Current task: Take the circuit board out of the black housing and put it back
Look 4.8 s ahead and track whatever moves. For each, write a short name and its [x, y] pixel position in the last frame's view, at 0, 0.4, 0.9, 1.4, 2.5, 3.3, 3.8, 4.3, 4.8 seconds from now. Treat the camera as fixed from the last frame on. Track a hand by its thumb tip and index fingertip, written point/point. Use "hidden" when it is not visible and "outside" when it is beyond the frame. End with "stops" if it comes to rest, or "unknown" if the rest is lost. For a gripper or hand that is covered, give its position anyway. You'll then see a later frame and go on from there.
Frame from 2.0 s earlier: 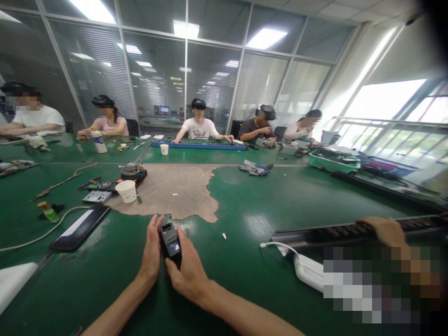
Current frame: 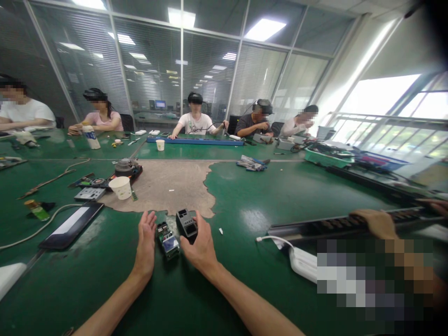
black plastic housing: [187, 225] [189, 222] [171, 230] [166, 235] [177, 221] [188, 223] [169, 228] [164, 238] [166, 239]
left hand: [144, 225]/[148, 211] [144, 224]/[147, 212] [145, 225]/[148, 213] [146, 227]/[157, 215] [144, 224]/[150, 212] stops
right hand: [186, 237]/[197, 211] [190, 230]/[196, 222] [173, 242]/[178, 231] [163, 254]/[172, 229] [176, 240]/[187, 213] [187, 235]/[197, 211] [171, 243]/[180, 212] [160, 257]/[173, 219] [165, 258]/[174, 239]

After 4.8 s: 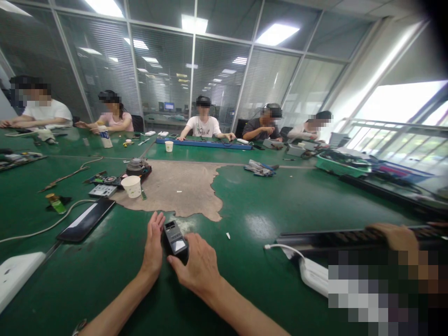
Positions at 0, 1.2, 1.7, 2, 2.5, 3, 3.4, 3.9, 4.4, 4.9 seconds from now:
black plastic housing: [176, 240] [192, 228] [181, 229] [173, 235] [168, 239] [167, 235] [168, 231] [166, 231] [165, 221] [190, 226]
green circuit board with small display: [176, 243] [176, 243] [176, 243] [176, 243] [168, 242] [167, 237] stops
left hand: [154, 224]/[158, 212] [154, 224]/[157, 212] [153, 224]/[157, 212] [153, 225]/[156, 213] [141, 222]/[143, 210] [142, 219]/[145, 209] [144, 219]/[148, 210] [143, 220]/[146, 211] [138, 220]/[146, 211] [140, 219]/[151, 211]
right hand: [174, 259]/[183, 240] [194, 245]/[200, 222] [183, 240]/[189, 217] [174, 249]/[177, 230] [166, 258]/[170, 235] [166, 261]/[171, 212] [170, 255]/[170, 207] [159, 253]/[172, 229] [165, 232]/[171, 225] [191, 235]/[195, 229]

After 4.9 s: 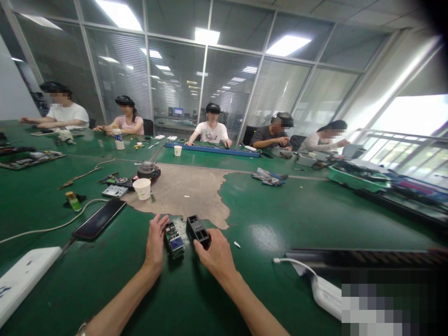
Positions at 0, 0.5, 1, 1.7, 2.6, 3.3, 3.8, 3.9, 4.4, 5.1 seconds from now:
black plastic housing: [198, 231] [200, 231] [185, 234] [179, 234] [176, 232] [178, 238] [178, 236] [177, 240] [177, 236] [204, 234]
right hand: [200, 241]/[204, 235] [202, 242]/[208, 237] [184, 250]/[195, 251] [178, 251]/[189, 251] [175, 248]/[183, 235] [175, 252]/[183, 233] [179, 249]/[186, 233] [177, 255]/[185, 236] [176, 251]/[182, 242] [203, 245]/[208, 236]

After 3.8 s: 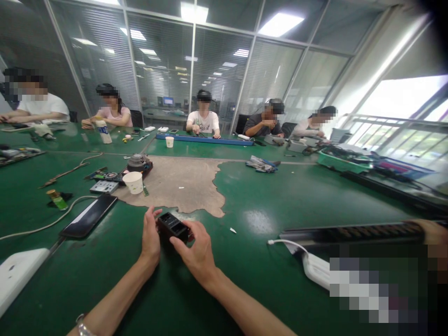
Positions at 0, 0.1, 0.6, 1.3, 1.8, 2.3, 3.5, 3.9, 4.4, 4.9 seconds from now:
black plastic housing: [174, 228] [173, 232] [173, 227] [200, 224] [202, 224] [183, 224] [174, 235] [177, 232] [199, 217] [205, 223]
left hand: [148, 214]/[154, 206] [148, 215]/[155, 206] [145, 214]/[152, 205] [147, 213]/[156, 205] [144, 214]/[157, 206] [145, 214]/[159, 206] [144, 215]/[160, 208] [144, 214]/[161, 207] [147, 215]/[163, 208] [147, 212]/[164, 206]
right hand: [176, 240]/[182, 224] [173, 246]/[181, 227] [173, 243]/[178, 233] [200, 234]/[204, 226] [203, 236]/[208, 228] [188, 238]/[191, 234] [173, 252]/[181, 236] [175, 246]/[180, 237] [203, 226]/[204, 219] [206, 236]/[211, 221]

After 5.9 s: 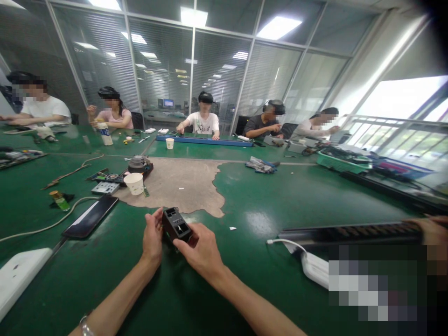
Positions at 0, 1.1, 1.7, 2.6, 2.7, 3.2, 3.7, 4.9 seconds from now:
black plastic housing: [178, 226] [177, 234] [195, 215] [196, 216] [189, 219] [176, 227] [178, 236] [202, 220]
left hand: [148, 215]/[163, 209] [151, 215]/[163, 209] [148, 216]/[158, 208] [148, 217]/[151, 208] [148, 216]/[151, 208] [147, 217]/[153, 208] stops
right hand: [178, 241]/[183, 234] [178, 249]/[181, 241] [199, 227]/[200, 222] [200, 228]/[201, 226] [194, 232]/[195, 226] [179, 243]/[183, 235] [177, 253]/[184, 238] [204, 232]/[210, 223]

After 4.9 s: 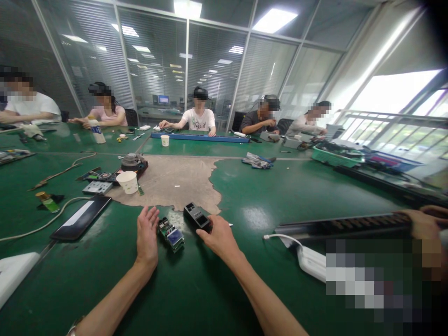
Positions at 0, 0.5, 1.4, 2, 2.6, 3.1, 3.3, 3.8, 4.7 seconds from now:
black plastic housing: [197, 217] [183, 215] [171, 233] [172, 235] [196, 216] [197, 219] [191, 215] [170, 229] [172, 236]
right hand: [200, 230]/[206, 221] [189, 229]/[192, 224] [172, 252]/[178, 234] [172, 250]/[178, 242] [201, 226]/[203, 223] [201, 233]/[208, 224] [198, 228]/[202, 225] [175, 249]/[181, 240] [175, 252]/[178, 238]

